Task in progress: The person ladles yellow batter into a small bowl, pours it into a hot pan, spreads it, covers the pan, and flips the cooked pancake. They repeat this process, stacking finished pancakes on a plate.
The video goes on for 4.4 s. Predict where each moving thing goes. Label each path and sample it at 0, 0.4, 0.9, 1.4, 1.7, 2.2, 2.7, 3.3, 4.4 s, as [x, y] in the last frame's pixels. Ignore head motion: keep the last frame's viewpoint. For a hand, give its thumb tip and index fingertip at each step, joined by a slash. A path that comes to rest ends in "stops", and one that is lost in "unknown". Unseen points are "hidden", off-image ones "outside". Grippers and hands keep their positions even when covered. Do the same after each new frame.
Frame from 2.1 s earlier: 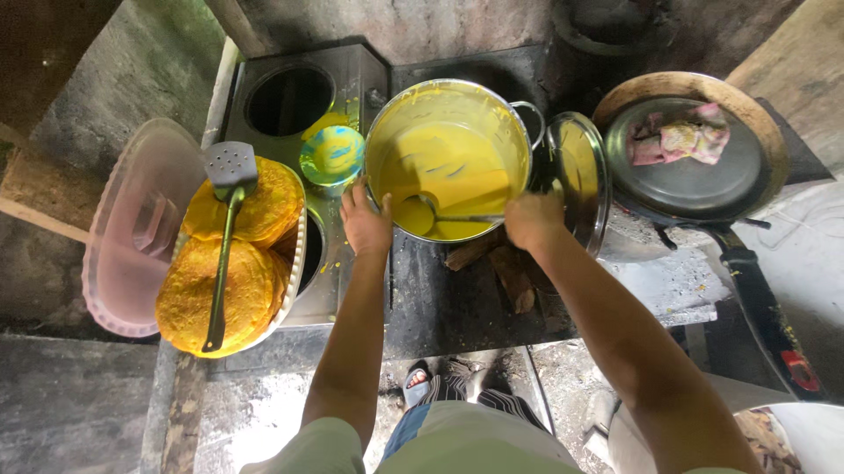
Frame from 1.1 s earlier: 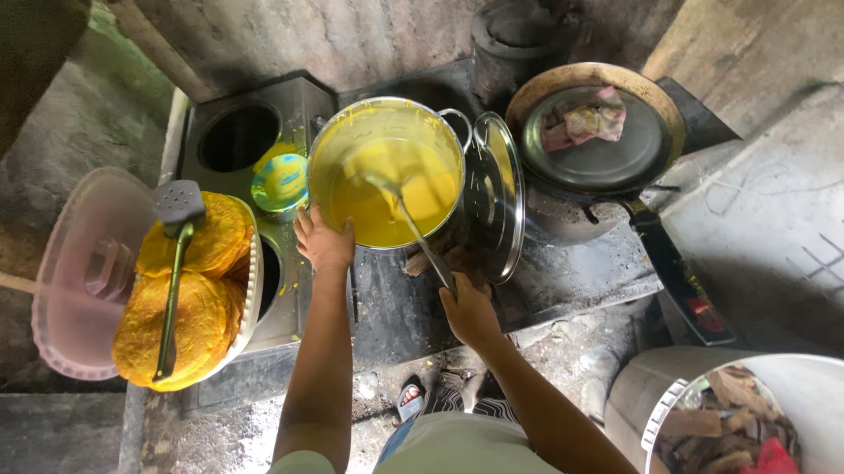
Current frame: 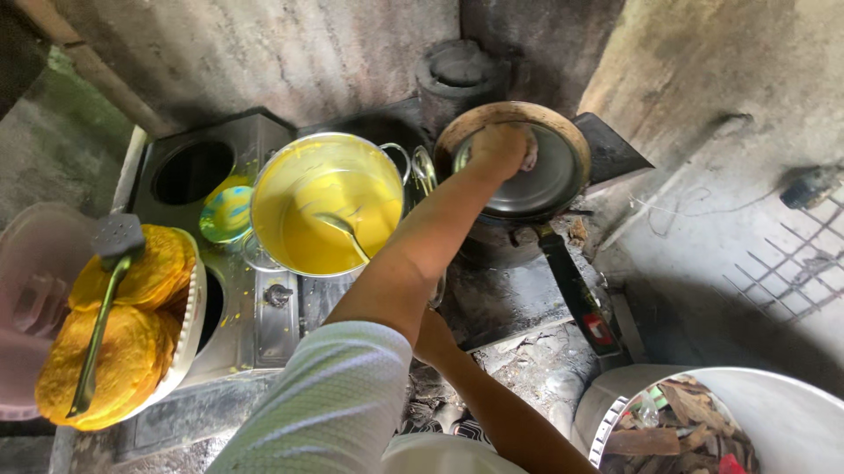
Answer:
long metal ladle: [353, 240] [329, 223] [366, 253] [363, 249] [356, 244] [354, 250] [339, 260] [342, 258] [357, 257]
grey aluminium lid: [524, 169] [534, 127] [439, 80] [281, 258] [273, 293] stops
stained pink cloth: [527, 149] [530, 100] [400, 58] [253, 247] [250, 283] [245, 286] [245, 288] stops
perforated metal spatula: [105, 300] [105, 300] [105, 300] [105, 300] [105, 300] [105, 300] [105, 300] [105, 300] [128, 255]
left hand: [518, 149]/[516, 145] [517, 113]/[505, 105] [393, 80]/[382, 63] [251, 268]/[234, 253] [241, 304]/[231, 296] [231, 311]/[217, 292] [235, 311]/[219, 291] [209, 317]/[190, 299] [126, 357]/[115, 349]
right hand: [392, 321]/[396, 310] [401, 309]/[407, 302] [395, 296]/[396, 274] [377, 289]/[381, 270] [375, 291]/[376, 269] [371, 290]/[367, 272] [361, 294]/[348, 276] [344, 289]/[338, 262] [166, 330]/[161, 322]

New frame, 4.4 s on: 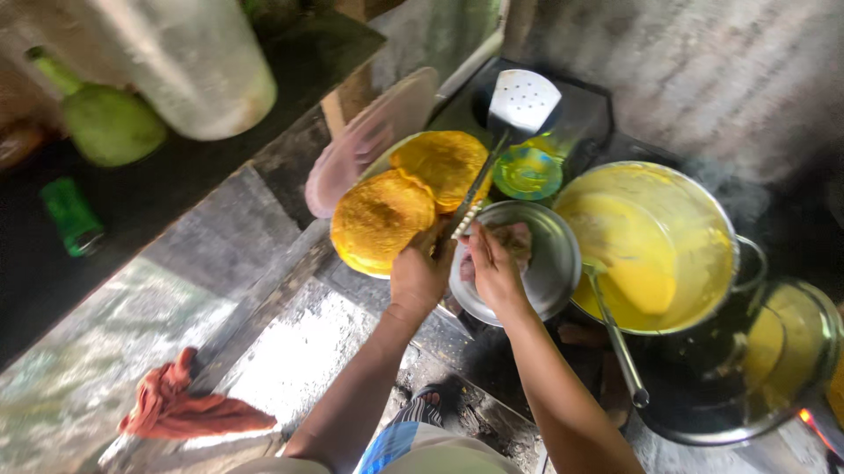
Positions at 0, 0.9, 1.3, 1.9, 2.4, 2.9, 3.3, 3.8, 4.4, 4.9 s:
perforated metal spatula: [493, 155] [832, 281] outside outside outside outside outside outside outside outside
browned yellow pancake: outside outside outside outside outside outside outside outside outside [706, 258]
left hand: [450, 239]/[445, 223] [707, 344]/[729, 320] outside outside outside outside outside outside outside [631, 244]/[641, 274]
right hand: [472, 239]/[469, 225] [733, 321]/[741, 302] outside outside outside outside outside outside outside outside

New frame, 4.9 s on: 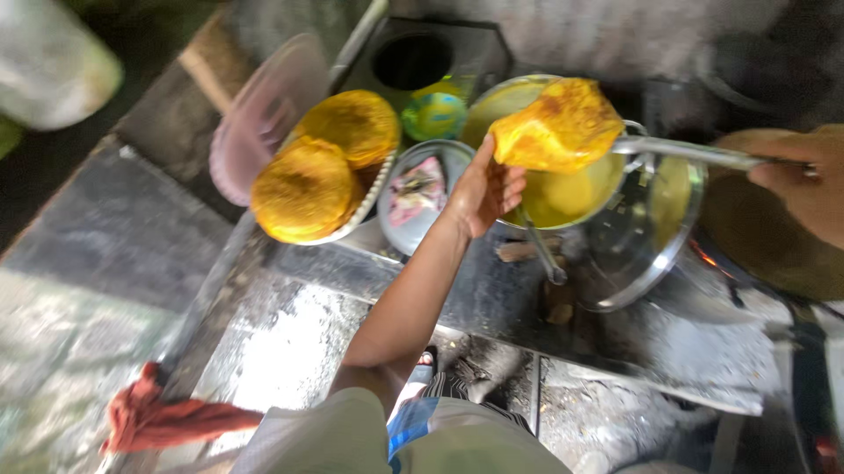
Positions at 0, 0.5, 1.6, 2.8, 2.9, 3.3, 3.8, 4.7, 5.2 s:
long metal ladle: [535, 240] [535, 240] [535, 240] [535, 240] [505, 189] [514, 201] [521, 203] stops
perforated metal spatula: [673, 149] [423, 151] [368, 104] [322, 119] stops
browned yellow pancake: [558, 126] [344, 159] [289, 179] [299, 174] stops
small blue-green bowl: [434, 115] [434, 115] [434, 115] [434, 115] [434, 115] [434, 115] [442, 114] [456, 139] [458, 132]
left hand: [490, 134]/[515, 160] [311, 179]/[310, 170] [303, 156]/[297, 150] [321, 146]/[313, 134] [321, 148]/[315, 132] [362, 120]/[360, 111] [438, 109]/[439, 94] [431, 114]/[429, 110] [429, 97]/[429, 96]
right hand: [740, 178]/[734, 166] [480, 150]/[481, 154] [424, 143]/[407, 125] [469, 203]/[473, 182] [494, 211]/[503, 191] [512, 235]/[525, 220] [528, 239]/[539, 222] [537, 236]/[547, 220] [543, 235]/[551, 222]

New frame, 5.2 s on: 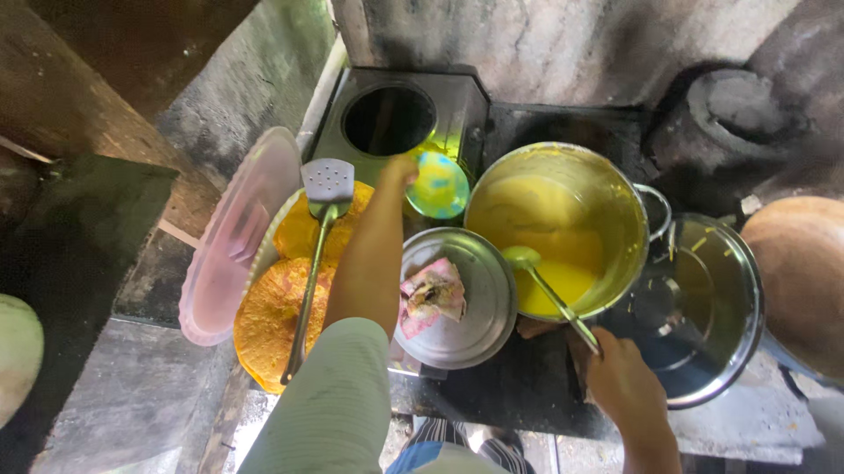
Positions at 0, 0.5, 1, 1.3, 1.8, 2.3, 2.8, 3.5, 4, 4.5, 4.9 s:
long metal ladle: [546, 290] [632, 259] [610, 285] [604, 304] [524, 299] [566, 276] [638, 277] outside outside outside outside
small blue-green bowl: [437, 184] [471, 131] [530, 210] [534, 205] [539, 195] [505, 176] [499, 203] [740, 222] [826, 263] outside outside
left hand: [410, 170]/[409, 167] [441, 148]/[435, 142] [500, 216]/[491, 209] [503, 213]/[494, 207] [502, 204]/[493, 197] [475, 191]/[465, 185] [479, 212]/[468, 204] [693, 219]/[679, 211] [775, 256]/[751, 246] [791, 255]/[768, 244] [796, 263]/[772, 254]
right hand: [595, 355]/[597, 332] [681, 289]/[683, 285] [673, 283]/[678, 281] [670, 304]/[665, 298] [592, 325]/[575, 315] [629, 325]/[616, 313] [741, 348]/[711, 337] outside outside outside outside

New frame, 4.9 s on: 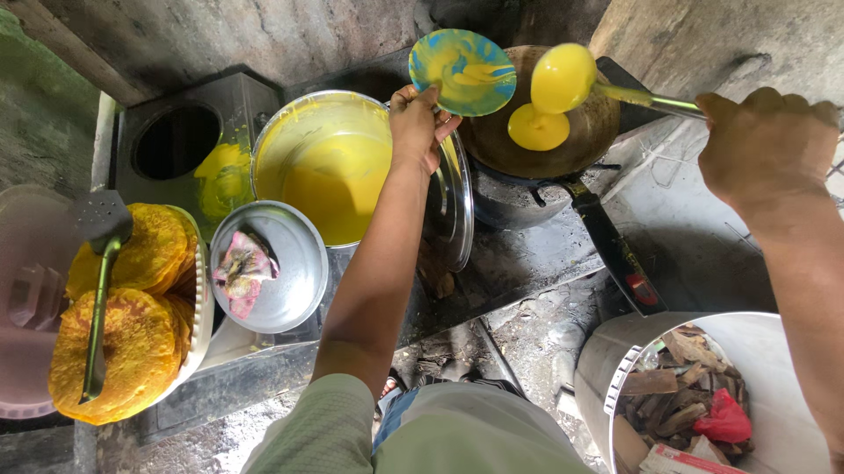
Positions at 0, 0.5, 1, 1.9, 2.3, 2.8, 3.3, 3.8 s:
long metal ladle: [612, 92] [612, 76] [602, 104] [630, 101] [633, 80] [613, 98] [609, 108] [612, 122]
small blue-green bowl: [462, 72] [459, 73] [471, 74] [552, 27] [552, 24] [543, 18] [534, 17] [504, 32]
left hand: [435, 85]/[424, 88] [439, 91]/[422, 86] [452, 89]/[432, 83] [512, 32]/outside [506, 27]/outside [499, 23]/outside [492, 24]/outside [472, 34]/[456, 16]
right hand: [724, 129]/[713, 113] [687, 161]/[693, 133] [666, 177]/[673, 155] [687, 181]/[696, 153] [702, 165]/[710, 140] [674, 175]/[680, 152] [675, 178]/[677, 154] [678, 194]/[681, 169]

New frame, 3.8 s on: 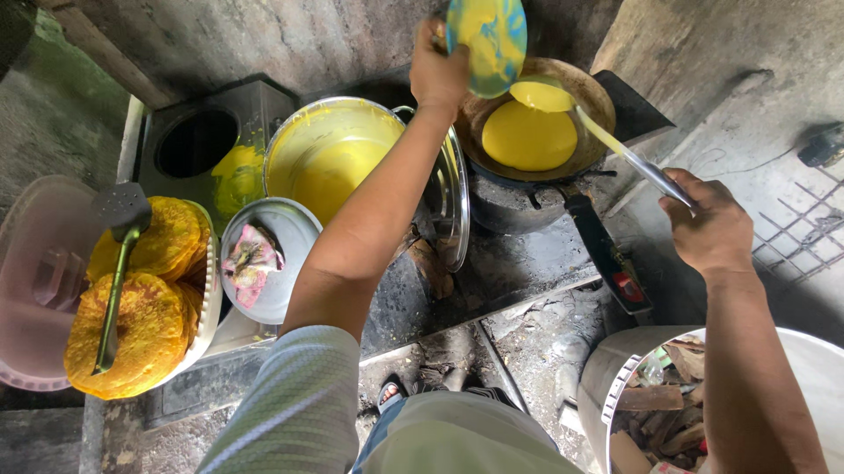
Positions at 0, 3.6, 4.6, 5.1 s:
long metal ladle: [596, 130] hidden [576, 126] [581, 128]
small blue-green bowl: [485, 42] [240, 182] stops
left hand: [462, 46]/[447, 28] [405, 118]/[397, 113] [592, 240]/[601, 250] [611, 217]/[614, 232]

